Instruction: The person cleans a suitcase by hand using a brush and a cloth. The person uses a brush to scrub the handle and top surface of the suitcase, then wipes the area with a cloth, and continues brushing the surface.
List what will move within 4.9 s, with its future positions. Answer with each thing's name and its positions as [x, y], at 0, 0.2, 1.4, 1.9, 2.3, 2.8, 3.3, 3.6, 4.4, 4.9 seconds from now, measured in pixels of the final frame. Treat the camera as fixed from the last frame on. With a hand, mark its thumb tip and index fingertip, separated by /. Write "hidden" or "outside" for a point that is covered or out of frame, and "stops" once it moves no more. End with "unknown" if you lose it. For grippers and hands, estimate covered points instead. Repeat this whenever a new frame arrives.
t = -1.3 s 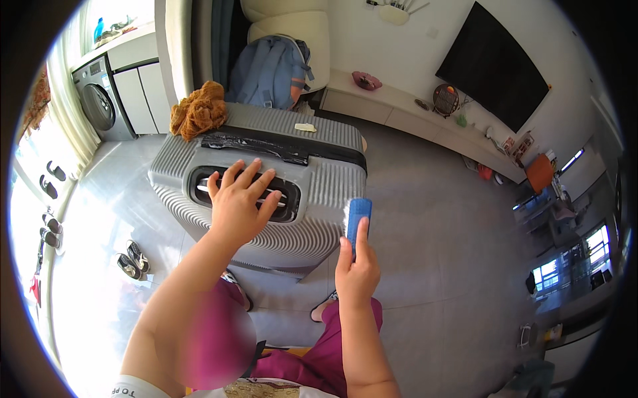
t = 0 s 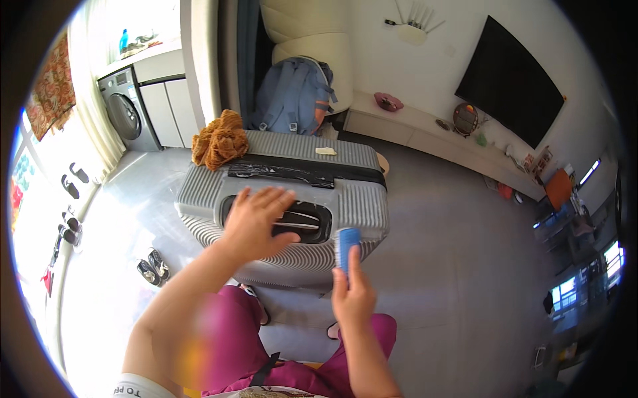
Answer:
blue scrub brush: [348, 247] [349, 228] [369, 221] [341, 221] [340, 225] [326, 209] [348, 204] [255, 198] [307, 218] [310, 216]
gray ribbed suitcase: [287, 201] [284, 202] [282, 199] [274, 198] [273, 198] [273, 197] [275, 197] [274, 195] [291, 199] [304, 187]
left hand: [292, 236]/[288, 191] [249, 229]/[233, 181] [266, 223]/[279, 194] [270, 236]/[279, 207] [276, 227]/[285, 204] [277, 229]/[286, 203] [257, 229]/[241, 182] [255, 233]/[235, 186] [283, 261]/[261, 218] [288, 244]/[274, 195]
right hand: [337, 265]/[356, 242] [352, 254]/[358, 225] [370, 245]/[377, 216] [358, 243]/[344, 218] [347, 253]/[345, 223] [335, 238]/[334, 209] [357, 219]/[350, 194] [274, 217]/[265, 194] [315, 244]/[326, 216] [312, 248]/[320, 218]

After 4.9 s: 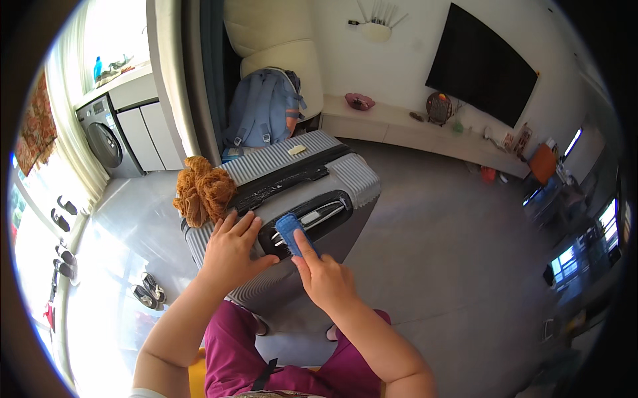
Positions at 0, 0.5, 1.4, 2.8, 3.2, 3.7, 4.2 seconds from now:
blue scrub brush: [291, 233] [328, 219] [366, 186] [360, 200] [384, 186] [359, 191] [360, 198]
gray ribbed suitcase: [282, 207] [282, 211] [269, 214] stops
left hand: [274, 260]/[256, 217] [296, 271]/[274, 234] [303, 278]/[285, 242] [299, 280]/[284, 247] unknown
right hand: [296, 262]/[300, 233] [341, 243]/[338, 216] [376, 193]/[373, 176] [377, 217]/[366, 194] [391, 204]/[385, 180] [366, 213]/[360, 189] [368, 219]/[363, 194]

